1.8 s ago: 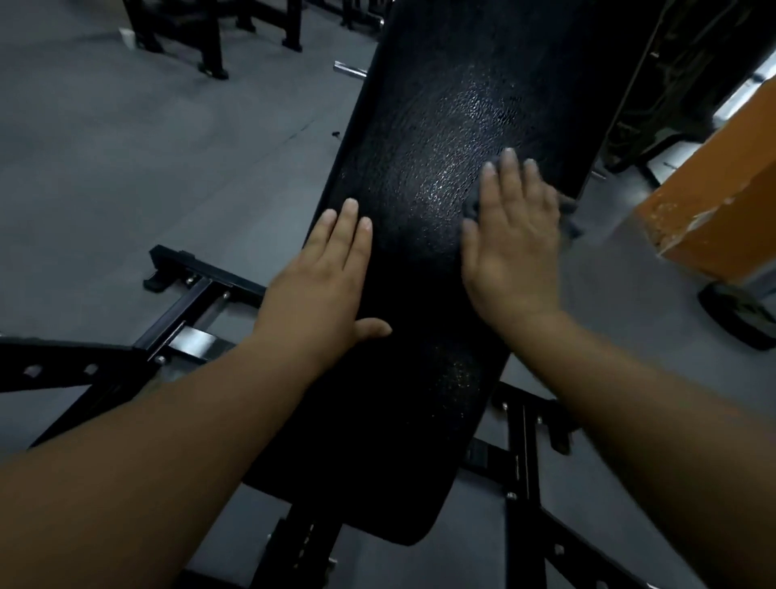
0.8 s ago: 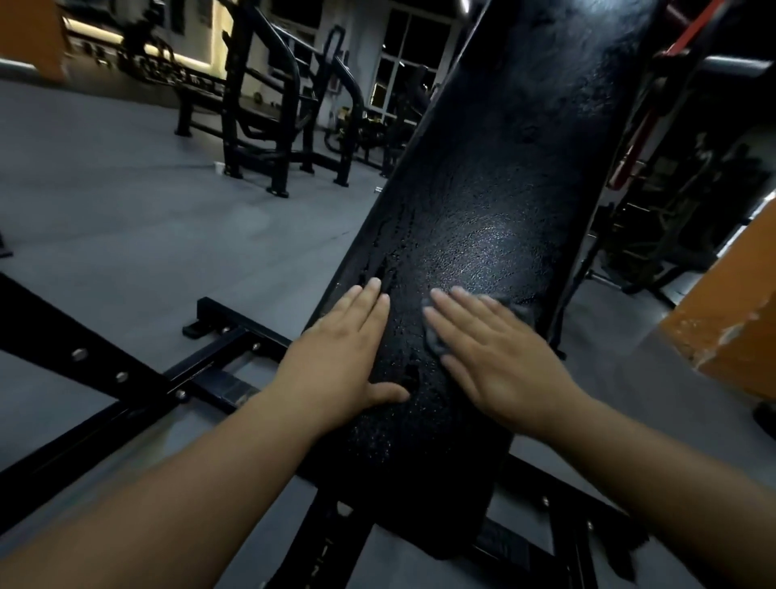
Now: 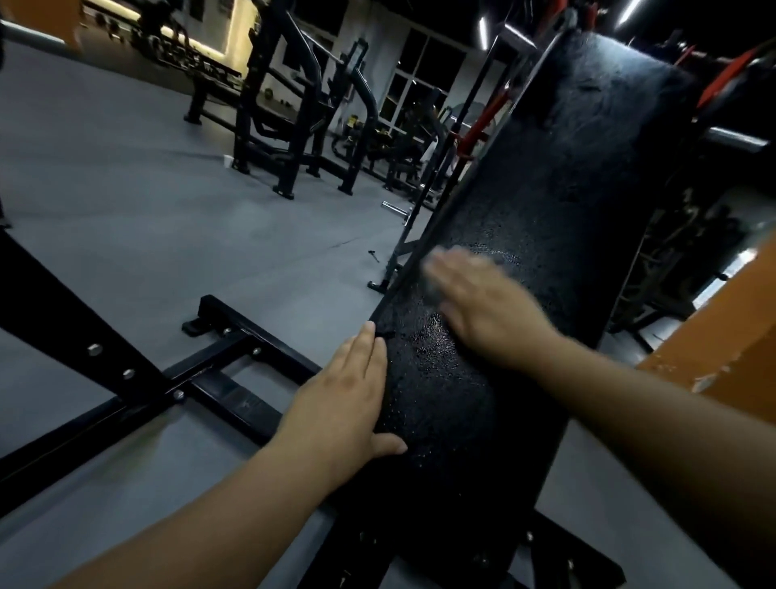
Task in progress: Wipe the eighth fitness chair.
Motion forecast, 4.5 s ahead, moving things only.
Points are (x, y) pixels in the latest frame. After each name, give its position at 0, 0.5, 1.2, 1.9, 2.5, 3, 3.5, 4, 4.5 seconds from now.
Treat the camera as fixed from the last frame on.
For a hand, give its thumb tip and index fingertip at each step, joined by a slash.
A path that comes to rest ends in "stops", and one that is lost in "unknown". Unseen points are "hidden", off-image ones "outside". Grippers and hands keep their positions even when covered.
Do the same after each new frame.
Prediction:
grey-blue cleaning cloth: (461, 279) (481, 279) (424, 354) (432, 462) (545, 386) (489, 493) (485, 488) (438, 459) outside
left hand: (414, 433)/(382, 319) (412, 431)/(378, 326) (353, 517)/(328, 392) (334, 533)/(329, 397) (422, 581)/(415, 447) (418, 560)/(419, 440) (363, 572)/(380, 454) outside/(301, 496) outside
right hand: (442, 300)/(431, 266) (443, 287)/(445, 248) (400, 376)/(397, 333) (410, 498)/(390, 446) (500, 405)/(501, 361) (460, 536)/(430, 489) (456, 518)/(430, 483) (413, 487)/(389, 464) outside

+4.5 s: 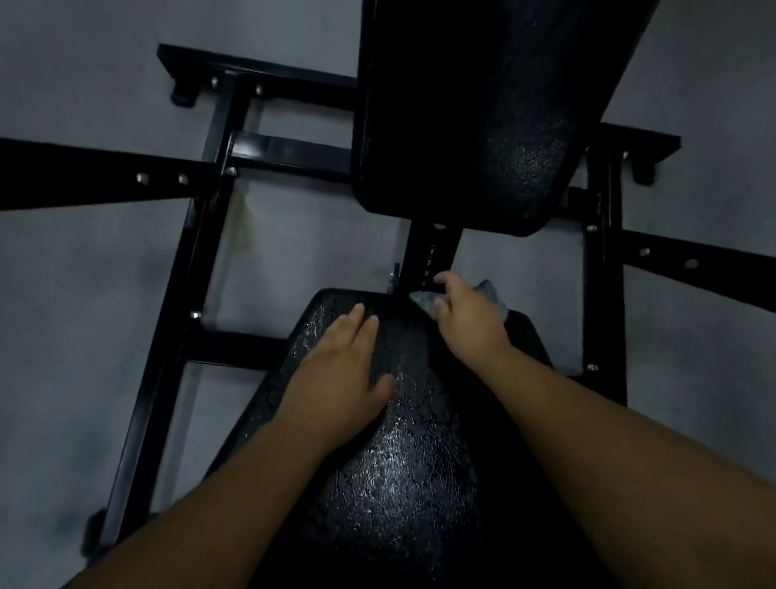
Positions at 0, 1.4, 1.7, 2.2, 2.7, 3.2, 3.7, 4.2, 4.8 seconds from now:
grey-blue cleaning cloth: (461, 301) (509, 357) (408, 374) (400, 362) (381, 310) (354, 333) (291, 546) (327, 535) (281, 470)
left hand: (395, 370)/(374, 305) (421, 349)/(405, 317) (362, 349)/(346, 321) (339, 353)/(333, 318) (298, 359)/(298, 317) (268, 393)/(268, 346) (264, 439)/(267, 383) (216, 529)/(211, 472) (159, 564)/(170, 493)
right hand: (439, 296)/(436, 286) (500, 364)/(493, 335) (389, 402)/(386, 362) (389, 381)/(388, 342) (361, 319)/(367, 291) (312, 345)/(326, 325) outside/(251, 529) (322, 567)/(316, 502) (250, 489)/(274, 436)

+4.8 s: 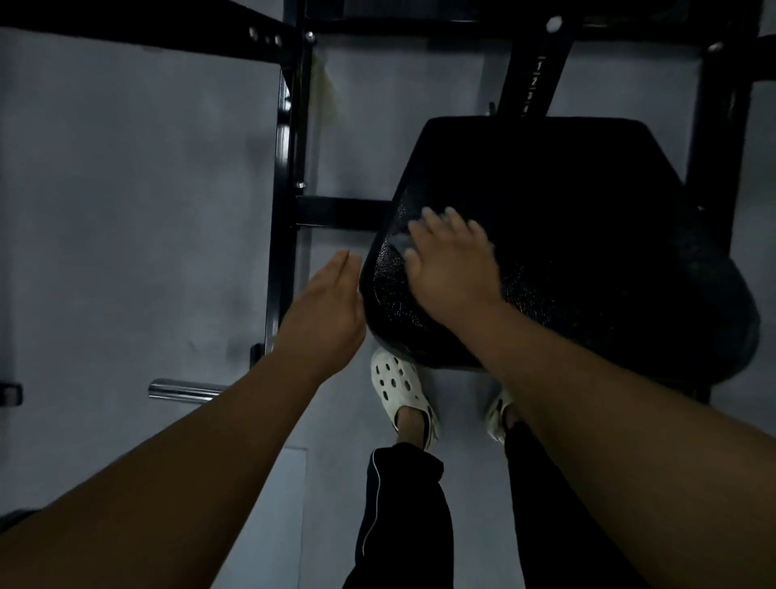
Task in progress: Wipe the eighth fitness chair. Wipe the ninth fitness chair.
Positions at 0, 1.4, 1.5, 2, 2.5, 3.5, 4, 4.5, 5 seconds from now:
grey-blue cleaning cloth: (430, 240) (610, 308) (659, 293) (681, 217) (671, 205) (671, 124) hidden hidden hidden
left hand: (359, 291)/(354, 253) (564, 286)/(539, 245) (581, 284)/(558, 243) (627, 271)/(598, 232) (623, 227)/(593, 192) (625, 170)/(579, 68) unknown
right hand: (412, 248)/(419, 220) (597, 332)/(583, 291) (656, 309)/(641, 269) (667, 228)/(672, 199) (662, 214)/(654, 186) (642, 148)/(659, 87) unknown

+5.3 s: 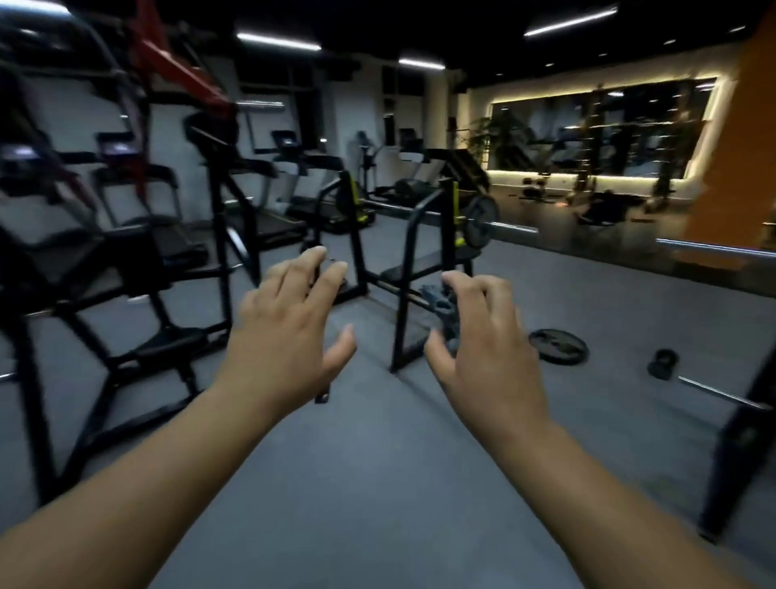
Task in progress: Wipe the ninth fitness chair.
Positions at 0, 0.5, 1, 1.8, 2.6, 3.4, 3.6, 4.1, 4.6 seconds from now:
grey-blue cleaning cloth: (444, 310) (239, 276) (192, 260) (164, 279) (119, 228) (126, 232) (111, 228) (127, 245) (131, 243)
left hand: (352, 324)/(334, 268) (178, 300)/(158, 268) (154, 276)/(130, 257) (136, 285)/(123, 280) (113, 253)/(105, 248) (118, 259)/(108, 258) (118, 260)/(108, 258) (120, 269)/(111, 262) (133, 290)/(119, 279)
right hand: (435, 330)/(444, 276) (241, 292)/(238, 258) (194, 270)/(187, 247) (163, 286)/(161, 273) (115, 228)/(116, 224) (129, 242)/(115, 237) (100, 241)/(91, 231) (124, 257)/(111, 249) (119, 255)/(114, 242)

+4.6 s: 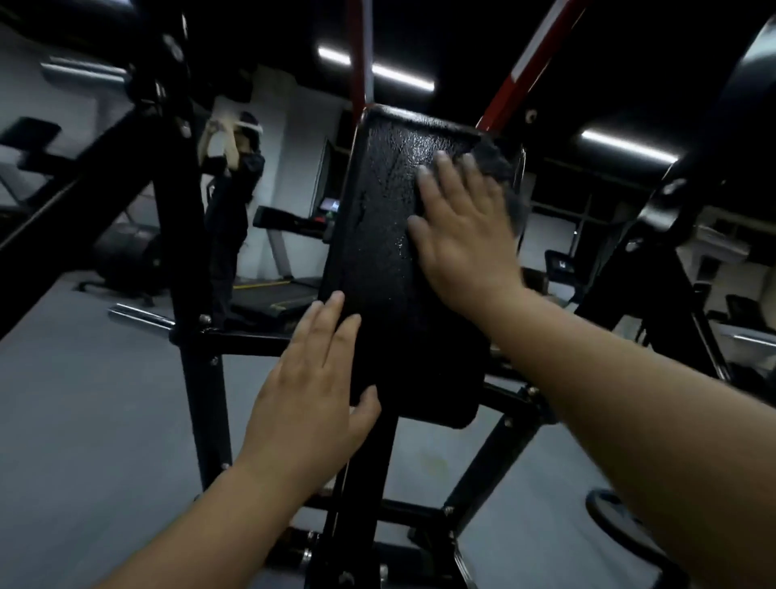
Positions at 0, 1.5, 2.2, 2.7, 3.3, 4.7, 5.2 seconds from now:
grey-blue cleaning cloth: (485, 188) (468, 276) (416, 296) (436, 334) (404, 378) outside outside
left hand: (374, 389)/(354, 317) (350, 410)/(337, 325) (295, 443)/(294, 355) (326, 462)/(327, 374) (316, 497)/(324, 404) outside outside
right hand: (414, 216)/(426, 168) (417, 301)/(430, 247) (377, 334)/(368, 282) (401, 362)/(399, 312) (391, 411)/(359, 380) outside outside

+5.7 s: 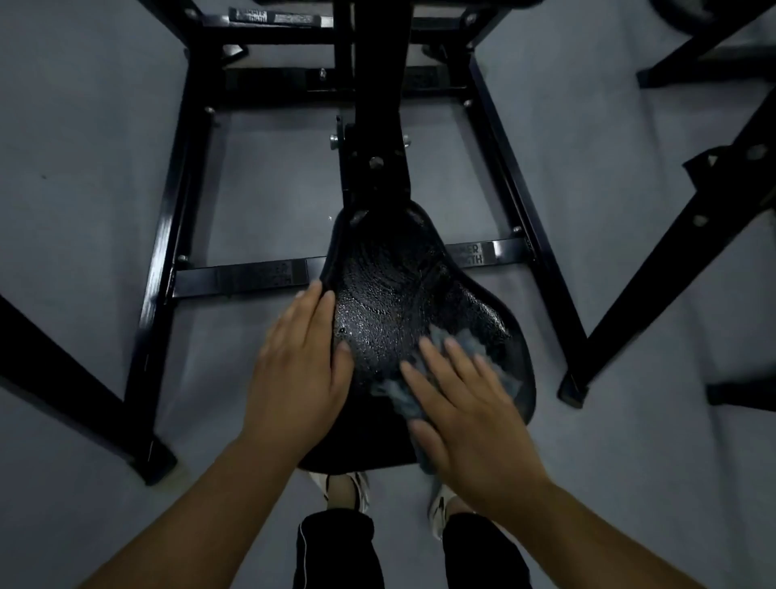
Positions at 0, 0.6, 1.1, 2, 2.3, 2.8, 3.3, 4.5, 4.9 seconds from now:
grey-blue cleaning cloth: (449, 383) (456, 339) (345, 392) (393, 315) (345, 324) (399, 376) (387, 340) (350, 364) (420, 284)
left hand: (341, 341)/(326, 296) (326, 360)/(308, 309) (283, 427)/(280, 363) (302, 386)/(292, 325) (314, 383)/(301, 325) (297, 372)/(290, 311) (320, 384)/(313, 333) (282, 432)/(284, 344) (322, 413)/(328, 335)
right hand: (414, 415)/(409, 361) (416, 361)/(429, 301) (303, 429)/(311, 365) (372, 326)/(377, 279) (344, 328)/(329, 272) (331, 351)/(366, 302) (320, 350)/(320, 300) (297, 405)/(286, 359) (385, 294)/(391, 252)

